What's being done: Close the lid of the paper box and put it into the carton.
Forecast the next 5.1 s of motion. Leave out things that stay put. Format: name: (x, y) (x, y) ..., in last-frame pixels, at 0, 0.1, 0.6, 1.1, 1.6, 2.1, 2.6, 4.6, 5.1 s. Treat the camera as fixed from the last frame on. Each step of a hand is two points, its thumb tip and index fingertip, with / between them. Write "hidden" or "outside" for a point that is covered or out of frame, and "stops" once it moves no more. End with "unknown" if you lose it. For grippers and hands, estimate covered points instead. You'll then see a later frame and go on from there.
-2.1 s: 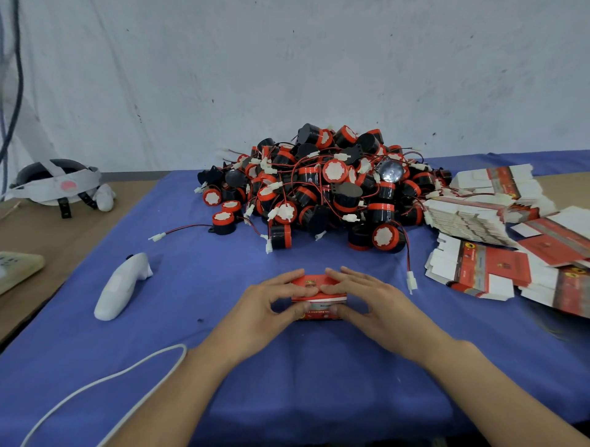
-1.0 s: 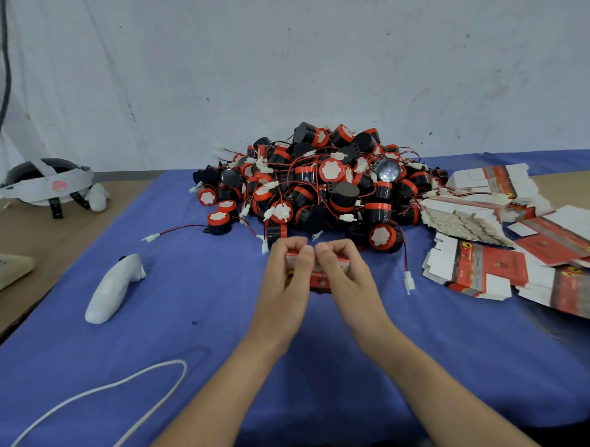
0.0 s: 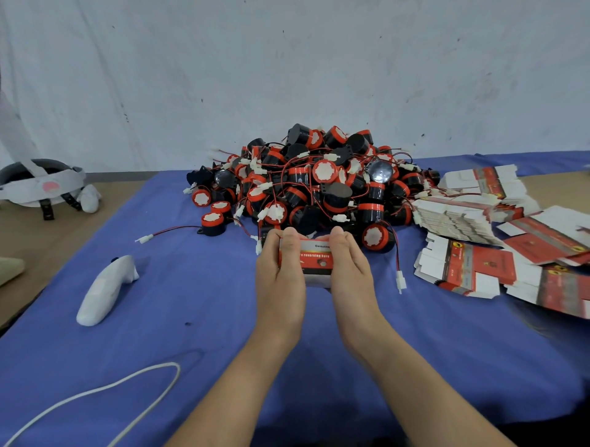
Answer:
red paper box: (313, 259) (313, 260) (308, 259) (313, 260) (315, 261) (314, 260) (326, 258) (560, 289) hidden
left hand: (291, 229)/(307, 246) (289, 228)/(305, 243) (275, 232)/(303, 241) (287, 231)/(313, 239) (289, 232)/(308, 244) (286, 233)/(305, 241) (303, 225)/(318, 233) (511, 245)/(523, 259) unknown
right hand: (331, 229)/(309, 242) (329, 229)/(309, 244) (315, 243)/(304, 235) (332, 240)/(315, 243) (332, 241)/(316, 244) (331, 242)/(316, 247) (335, 230)/(316, 239) outside unknown

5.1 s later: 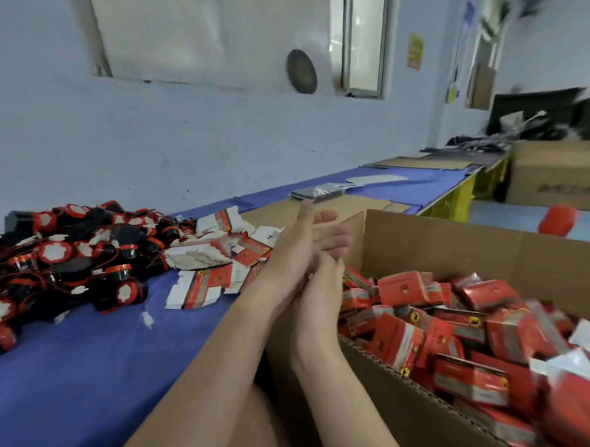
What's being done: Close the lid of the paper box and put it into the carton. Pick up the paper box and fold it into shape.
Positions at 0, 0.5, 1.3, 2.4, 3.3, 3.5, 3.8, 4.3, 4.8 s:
red and white folding paper box: (205, 285) (205, 285) (204, 283) (89, 303) (80, 315) (73, 320) (48, 333) (48, 328) (65, 326)
left hand: (305, 197)/(334, 219) (60, 304)/(86, 304) (6, 343)/(28, 341) (0, 321)/(28, 308) (50, 322)/(44, 307) (64, 322)/(35, 306) (72, 331)/(27, 302) (25, 314)/(37, 302) (34, 318)/(48, 305)

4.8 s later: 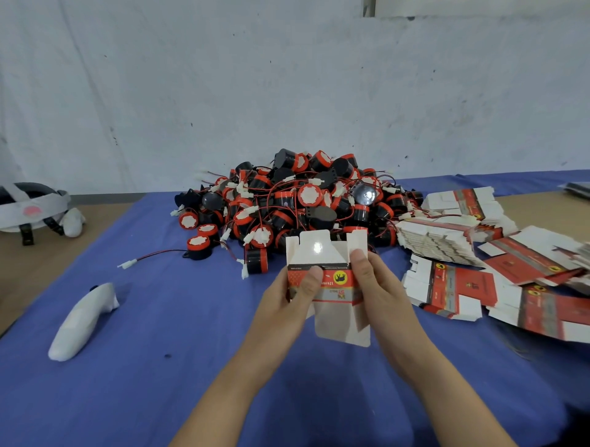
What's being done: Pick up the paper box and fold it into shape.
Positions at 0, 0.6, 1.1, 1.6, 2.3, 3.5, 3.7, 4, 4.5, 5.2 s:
red and white folding paper box: (326, 285) (333, 278) (329, 281) (332, 286) (328, 302) (335, 296) (334, 297) (330, 295) (323, 299) (326, 289)
left hand: (320, 272)/(325, 259) (344, 288)/(320, 247) (334, 280)/(314, 242) (330, 288)/(323, 249) (324, 292)/(323, 259) (314, 265)/(335, 263) (318, 268)/(334, 263) (328, 284)/(323, 264) (325, 290)/(317, 267) (296, 267)/(320, 274)
right hand: (354, 254)/(333, 260) (335, 259)/(339, 238) (345, 263)/(336, 233) (354, 261)/(329, 251) (343, 287)/(328, 277) (343, 289)/(335, 265) (330, 287)/(331, 265) (304, 314)/(327, 250) (295, 327)/(322, 243) (312, 306)/(334, 237)

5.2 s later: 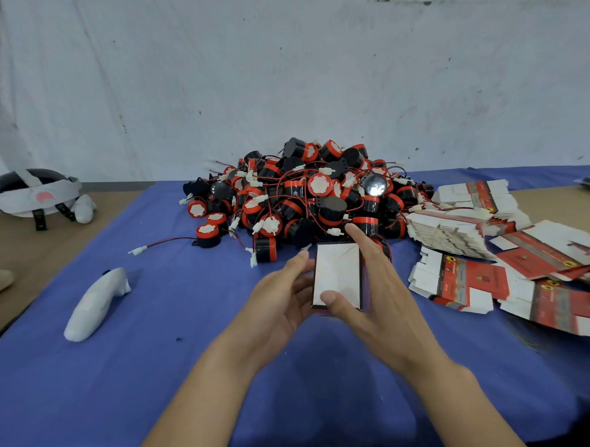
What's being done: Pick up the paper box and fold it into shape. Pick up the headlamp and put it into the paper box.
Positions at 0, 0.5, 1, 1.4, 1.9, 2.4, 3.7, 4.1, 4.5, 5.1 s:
red and white folding paper box: (337, 277) (323, 280) (324, 279) (325, 277) (312, 290) (321, 289) stops
black and red headlamp: (377, 250) (377, 250) (377, 250) (377, 250) (377, 250) (377, 250) (427, 316) (374, 257) (365, 232) (377, 246)
left hand: (308, 255)/(330, 263) (326, 267)/(336, 258) (326, 269)/(333, 255) (327, 267)/(333, 257) (309, 306)/(326, 290) (339, 299)/(337, 286) (367, 290)/(375, 283) (320, 247)/(330, 259) (319, 252)/(325, 262) (346, 260)/(352, 270)
right hand: (325, 293)/(347, 224) (337, 277)/(337, 239) (334, 284)/(337, 240) (330, 286)/(338, 241) (374, 262)/(388, 235) (384, 281)/(391, 256) (344, 305)/(335, 282) (332, 285)/(321, 266) (380, 241)/(355, 231) (387, 238)/(358, 242)

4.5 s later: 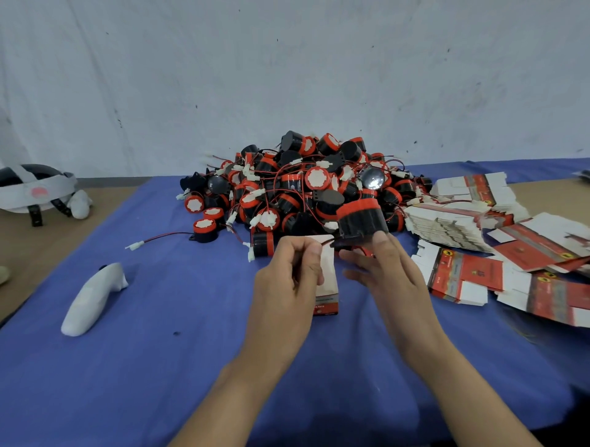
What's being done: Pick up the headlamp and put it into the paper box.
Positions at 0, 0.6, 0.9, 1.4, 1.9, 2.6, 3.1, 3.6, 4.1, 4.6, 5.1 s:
black and red headlamp: (361, 224) (374, 238) (359, 245) (343, 253) (341, 255) (344, 256) (329, 254) (330, 256) (325, 250) (325, 251) (328, 257)
left hand: (315, 244)/(321, 255) (342, 252)/(348, 263) (347, 256)/(342, 241) (344, 261)/(335, 242) (347, 262)/(334, 245) (346, 266)/(334, 245) (343, 267)/(324, 248) (345, 271)/(325, 249) (337, 260)/(317, 247) (335, 261)/(315, 247) (343, 269)/(324, 251)
right hand: (376, 234)/(352, 224) (383, 230)/(355, 235) (374, 230)/(338, 234) (354, 248)/(325, 251) (355, 247)/(323, 255) (360, 248)/(331, 250) (354, 257)/(343, 246) (354, 260)/(350, 256) (386, 247)/(368, 250) (391, 247)/(379, 262) (362, 251)/(351, 235)

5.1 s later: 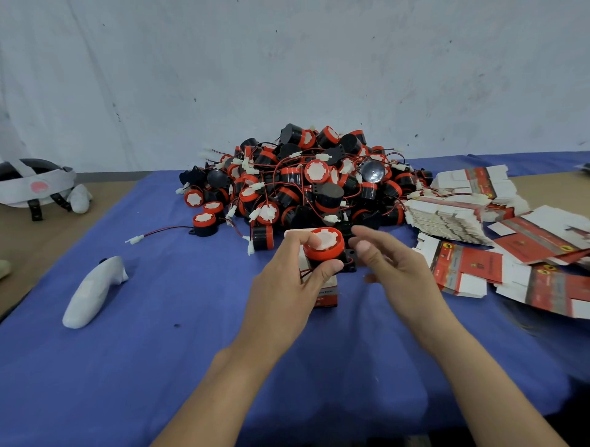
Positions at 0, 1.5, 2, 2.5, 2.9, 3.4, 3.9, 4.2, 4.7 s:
black and red headlamp: (326, 249) (329, 252) (349, 245) (358, 247) (355, 242) (357, 243) (341, 248) (346, 251) (349, 254)
left hand: (342, 261)/(323, 243) (347, 250)/(327, 243) (325, 243)/(333, 231) (338, 248)/(340, 255) (321, 256)/(336, 247) (331, 251)/(340, 273) (316, 250)/(333, 232) (346, 258)/(347, 227) (335, 264)/(342, 233)
right hand: (361, 243)/(350, 228) (343, 251)/(333, 227) (370, 231)/(350, 218) (379, 231)/(340, 234) (379, 235)/(350, 240) (384, 229)/(351, 232) (366, 232)/(335, 238) (369, 230)/(330, 242) (370, 230)/(339, 231)

